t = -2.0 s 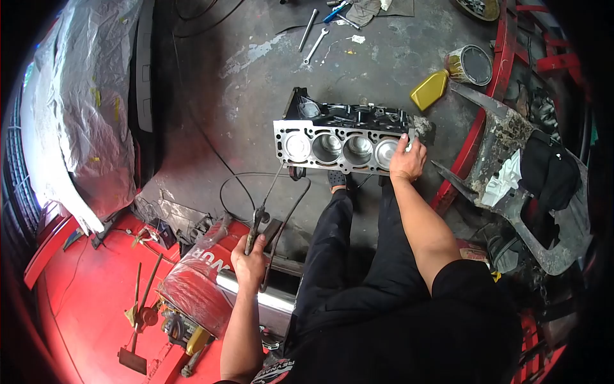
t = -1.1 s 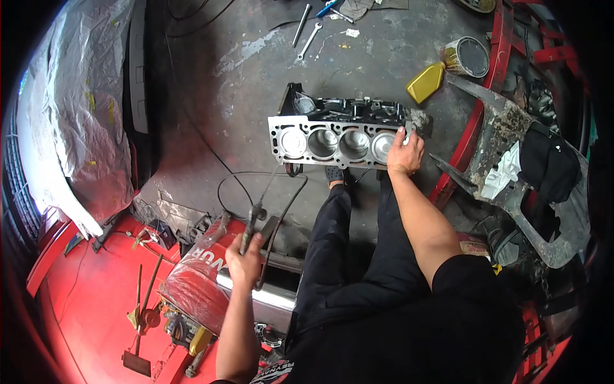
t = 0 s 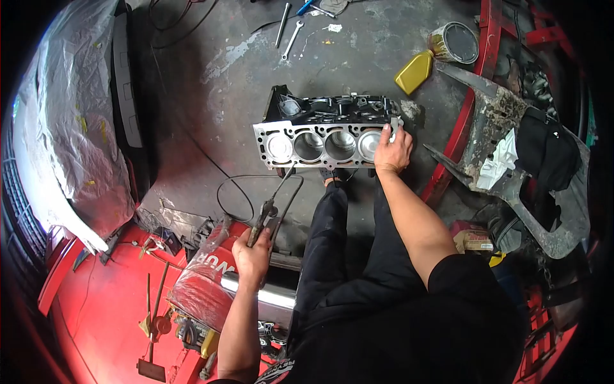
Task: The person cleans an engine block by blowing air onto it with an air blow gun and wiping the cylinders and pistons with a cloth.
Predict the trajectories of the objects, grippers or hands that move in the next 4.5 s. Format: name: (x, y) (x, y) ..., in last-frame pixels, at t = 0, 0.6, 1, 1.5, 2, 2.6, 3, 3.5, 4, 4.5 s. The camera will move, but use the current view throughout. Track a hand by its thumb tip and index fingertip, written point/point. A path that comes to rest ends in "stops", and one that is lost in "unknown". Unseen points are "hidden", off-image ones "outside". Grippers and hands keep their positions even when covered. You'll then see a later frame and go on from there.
air blow gun with hose: (265, 215) (303, 232) (303, 225) (304, 207) (293, 202) (266, 201) (275, 255) (280, 250) (299, 233) (307, 218)
small white wiping cloth: (394, 129) (393, 128) (393, 129) (393, 128) (393, 129) (394, 128) (315, 143) (370, 240) (393, 238) (389, 221)
left hand: (268, 229)/(268, 239) (305, 252)/(299, 252) (306, 243)/(302, 251) (305, 224)/(300, 230) (291, 219)/(286, 233) (268, 220)/(266, 232) (278, 276)/(279, 274) (281, 267)/(281, 265) (301, 247)/(293, 251) (304, 236)/(294, 242)
right hand: (386, 127)/(398, 126) (385, 128)/(398, 126) (384, 128)/(398, 126) (385, 128)/(398, 124) (385, 129)/(399, 124) (384, 129)/(398, 125) (326, 171)/(317, 152) (380, 239)/(377, 235) (404, 242)/(401, 232) (403, 229)/(394, 220)

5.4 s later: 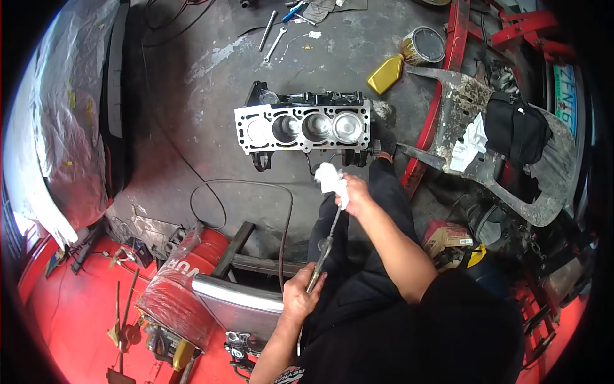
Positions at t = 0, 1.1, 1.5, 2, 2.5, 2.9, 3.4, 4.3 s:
air blow gun with hose: (324, 250) (330, 194) (337, 183) (343, 172) (325, 194) (321, 182) (323, 185) (364, 205)
small white wiping cloth: (331, 180) (421, 190) (424, 190) (411, 175) (336, 115) (327, 130) (327, 127) (392, 168)
left hand: (324, 274)/(315, 264) (333, 215)/(325, 219) (340, 205)/(331, 213) (347, 194)/(335, 202) (329, 220)/(319, 220) (320, 199)/(305, 182) (326, 214)/(316, 212) (369, 227)/(360, 220)
right hand: (344, 174)/(338, 177) (427, 179)/(425, 182) (429, 179)/(427, 182) (411, 191)/(414, 169) (349, 138)/(342, 119) (343, 152)/(332, 137) (339, 151)/(332, 136) (401, 175)/(397, 165)

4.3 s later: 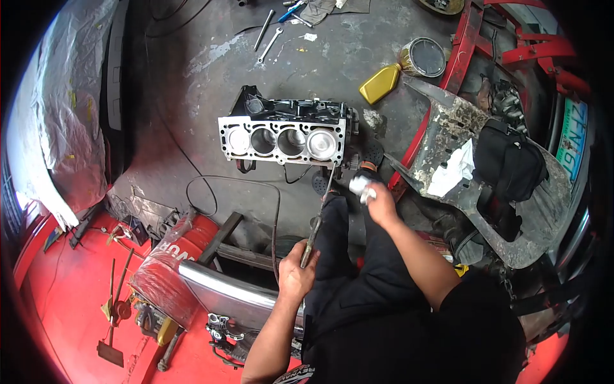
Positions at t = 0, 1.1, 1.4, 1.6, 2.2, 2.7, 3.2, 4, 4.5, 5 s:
air blow gun with hose: (315, 230) (326, 201) (319, 218) (285, 244) (310, 210) (323, 189) (320, 184) (266, 218) (255, 188) (225, 200)
small white wiping cloth: (362, 188) (366, 132) (341, 124) (335, 160) (345, 178) (365, 175) (352, 114) (304, 148) (398, 267) (374, 271)
left hand: (316, 251)/(310, 243) (327, 226)/(319, 226) (318, 244)/(310, 240) (288, 272)/(283, 266) (308, 239)/(301, 231) (323, 219)/(314, 215) (320, 212)/(310, 209) (272, 239)/(266, 237) (262, 204)/(261, 201) (230, 215)/(226, 213)
right hand: (370, 197)/(368, 186) (373, 147)/(373, 136) (349, 152)/(345, 136) (336, 184)/(332, 174) (344, 192)/(346, 180) (366, 185)/(369, 174) (358, 136)/(359, 122) (316, 164)/(309, 156) (401, 274)/(402, 267) (376, 273)/(378, 265)

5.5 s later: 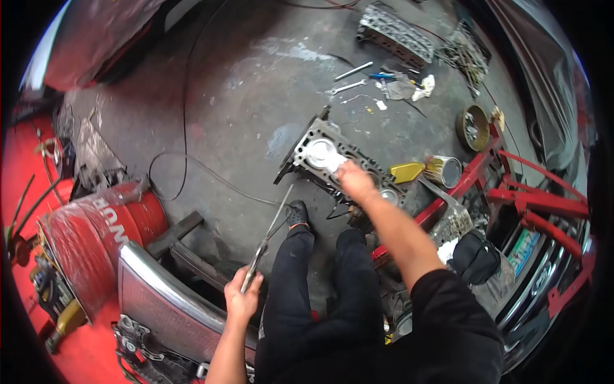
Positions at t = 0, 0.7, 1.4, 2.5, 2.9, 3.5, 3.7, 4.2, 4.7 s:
air blow gun with hose: (260, 252) (280, 267) (308, 210) (304, 157) (312, 156) (299, 140) (295, 134) (300, 130) (318, 127)
small white wiping cloth: (334, 163) (327, 152) (423, 311) (366, 348) (371, 332) (327, 339) (311, 341) (299, 347) (284, 352)
left hand: (261, 278)/(255, 269) (281, 293)/(279, 288) (311, 239)/(297, 231) (303, 176)/(294, 177) (310, 175)/(302, 176) (292, 157)/(281, 156) (287, 154)/(277, 144) (286, 146)/(281, 139) (306, 137)/(293, 138)
right hand: (345, 179)/(340, 173) (337, 152)/(335, 141) (428, 315)/(427, 307) (366, 353)/(369, 347) (373, 339)/(375, 328) (326, 350)/(331, 338) (308, 352)/(314, 340) (294, 357)/(304, 345) (280, 360)/(289, 350)

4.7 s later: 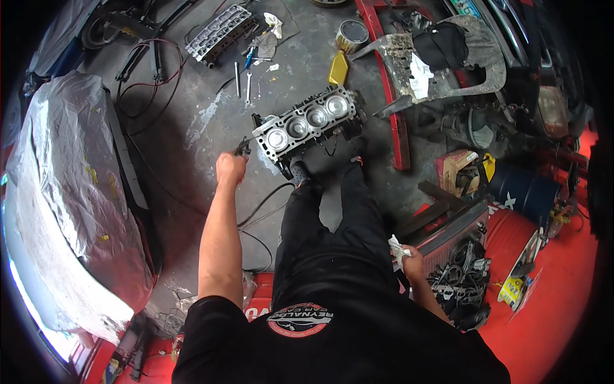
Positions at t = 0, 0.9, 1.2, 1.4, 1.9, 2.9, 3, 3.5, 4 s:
air blow gun with hose: (243, 147) (260, 187) (260, 184) (259, 181) (259, 163) (203, 264) (196, 267) (209, 275) (245, 263)
small white wiping cloth: (398, 251) (389, 252) (391, 252) (392, 250) (397, 223) (260, 156) (247, 205) (245, 135) (331, 81)
left hand: (245, 157)/(243, 164) (263, 200)/(256, 203) (265, 199)/(257, 201) (261, 195)/(254, 195) (259, 172)/(251, 172) (209, 277)/(208, 278) (201, 279)/(200, 280) (215, 285)/(214, 287) (252, 274)/(250, 274)
right hand: (403, 259)/(400, 246) (391, 259)/(389, 246) (395, 261)/(394, 247) (395, 260)/(394, 246) (401, 235)/(403, 226) (259, 176)/(259, 169) (251, 203)/(250, 199) (254, 145)/(250, 138) (342, 91)/(336, 82)

